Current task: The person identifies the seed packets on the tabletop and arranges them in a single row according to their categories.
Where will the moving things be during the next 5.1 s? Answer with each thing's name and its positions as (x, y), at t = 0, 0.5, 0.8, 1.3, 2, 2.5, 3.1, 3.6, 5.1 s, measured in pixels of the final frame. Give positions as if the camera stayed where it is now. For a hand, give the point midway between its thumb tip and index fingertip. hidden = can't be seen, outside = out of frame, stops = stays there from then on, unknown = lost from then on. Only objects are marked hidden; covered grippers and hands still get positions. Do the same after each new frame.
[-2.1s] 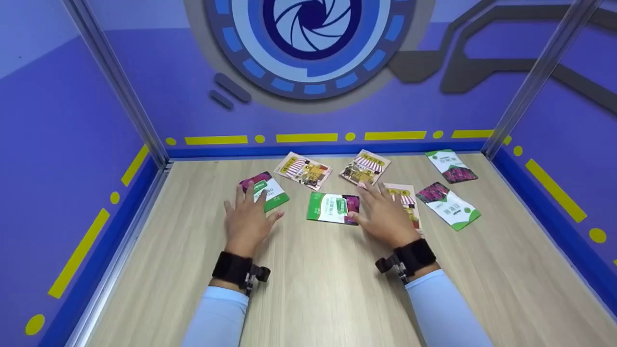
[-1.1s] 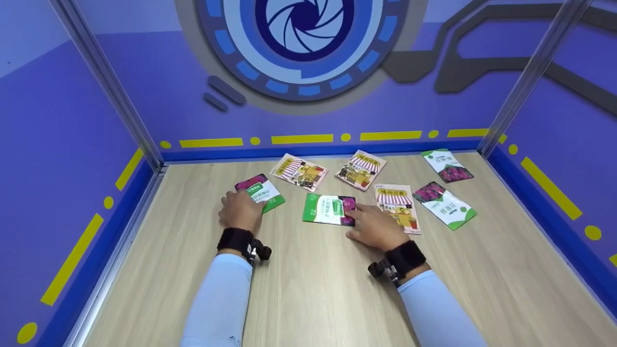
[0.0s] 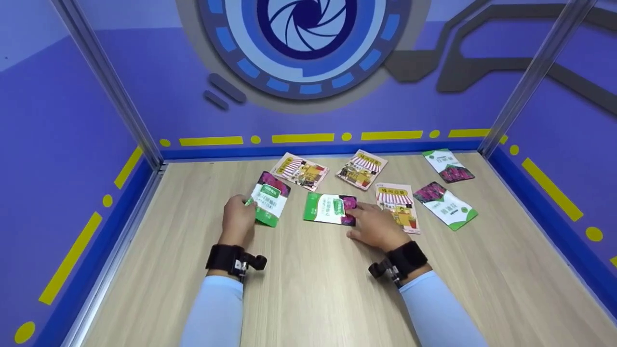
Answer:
green impatiens seed packet: (269, 199) (284, 174) (297, 167) (309, 170) (323, 172) (324, 170) (324, 170) (324, 170) (282, 170)
left hand: (257, 206) (274, 193) (289, 191) (299, 195) (309, 198) (307, 196) (307, 196) (308, 196) (273, 193)
right hand: (350, 224) (341, 206) (339, 199) (334, 200) (344, 197) (345, 197) (345, 196) (346, 196) (340, 229)

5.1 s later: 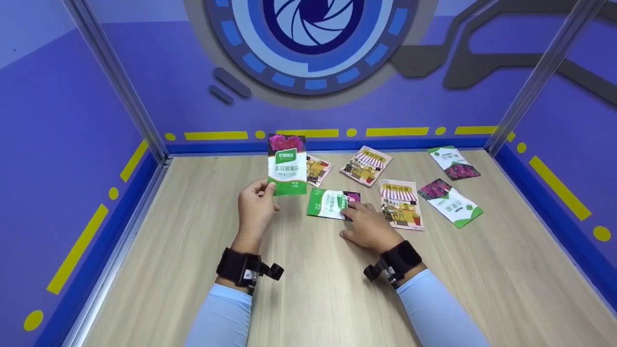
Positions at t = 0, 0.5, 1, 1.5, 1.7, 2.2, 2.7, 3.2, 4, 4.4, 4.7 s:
green impatiens seed packet: (287, 165) (252, 190) (243, 199) (244, 199) (242, 198) (217, 198) (207, 197) stops
green impatiens seed packet: (333, 203) (333, 203) (333, 203) (333, 203) (333, 203) (333, 203) (333, 203) (333, 203) (322, 226) (324, 231) (326, 231)
left hand: (278, 188) (246, 204) (232, 214) (253, 217) (251, 220) (236, 218) (231, 216) (230, 216) (290, 221) (320, 234) (323, 241)
right hand: (344, 225) (344, 226) (344, 226) (344, 226) (344, 226) (344, 226) (345, 226) (345, 226) (339, 237) stops

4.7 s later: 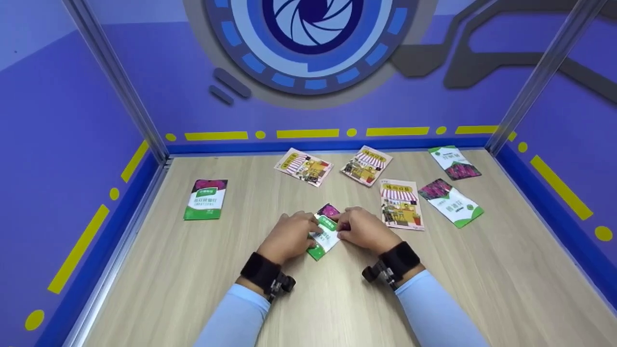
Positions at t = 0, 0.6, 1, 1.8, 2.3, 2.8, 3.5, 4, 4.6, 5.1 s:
green impatiens seed packet: (325, 231) (304, 221) (279, 209) (250, 200) (245, 199) stops
left hand: (323, 241) (302, 233) (285, 221) (259, 211) (253, 206) (253, 210) (249, 209) (264, 202) (325, 201) (326, 199)

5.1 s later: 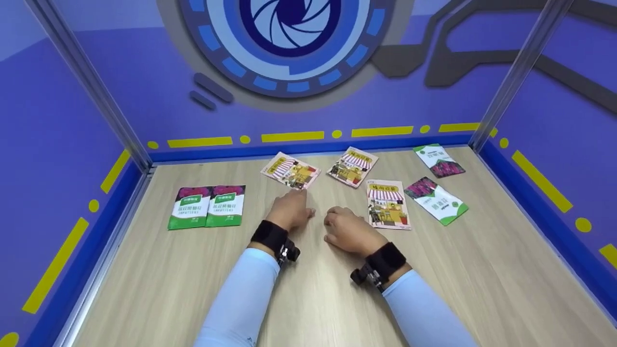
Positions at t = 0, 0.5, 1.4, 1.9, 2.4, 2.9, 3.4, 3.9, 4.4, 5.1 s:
pink striped-awning seed packet: (290, 172) (298, 194) (274, 203) (268, 201) (266, 202) stops
left hand: (313, 202) (295, 214) (278, 224) (270, 219) (276, 220) (273, 221) (271, 221) (274, 222) stops
right hand: (329, 233) (328, 234) (328, 233) (328, 234) (328, 234) (328, 233) (328, 233) (328, 233) (329, 233) (347, 202)

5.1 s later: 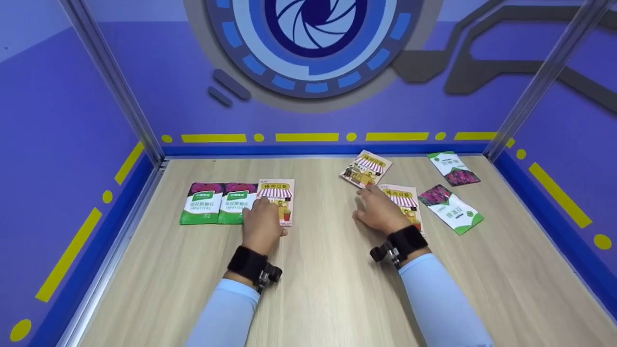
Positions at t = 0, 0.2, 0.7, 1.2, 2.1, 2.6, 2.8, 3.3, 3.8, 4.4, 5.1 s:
pink striped-awning seed packet: (365, 169) (365, 169) (346, 182) (329, 193) (312, 201) stops
pink striped-awning seed packet: (403, 206) (403, 206) (403, 206) (403, 206) (403, 206) (403, 206) (403, 206) (403, 206) (403, 206) (398, 208) (367, 204)
left hand: (285, 227) (284, 229) (284, 227) (285, 229) (286, 231) (286, 230) (286, 231) (287, 229) (287, 228) (302, 222) (308, 231)
right hand: (360, 206) (360, 202) (346, 211) (335, 216) (320, 226) (320, 227) (319, 228) (320, 227) (363, 206) (397, 224) (368, 215)

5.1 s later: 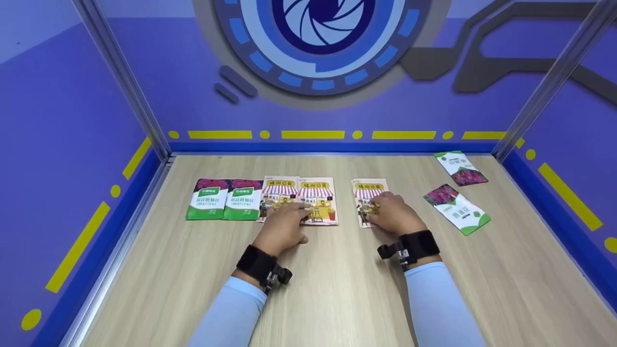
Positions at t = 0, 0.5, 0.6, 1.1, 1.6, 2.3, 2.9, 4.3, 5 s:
pink striped-awning seed packet: (372, 202) (367, 201) (366, 201) (355, 200) stops
white-green purple flower seed packet: (457, 209) (457, 209) (457, 209) (457, 209) (457, 209) (457, 209) (457, 206) (400, 200) (389, 200)
right hand: (373, 213) (375, 218) (374, 218) (361, 215) (357, 214) (377, 200) (444, 209) (403, 209) (390, 209)

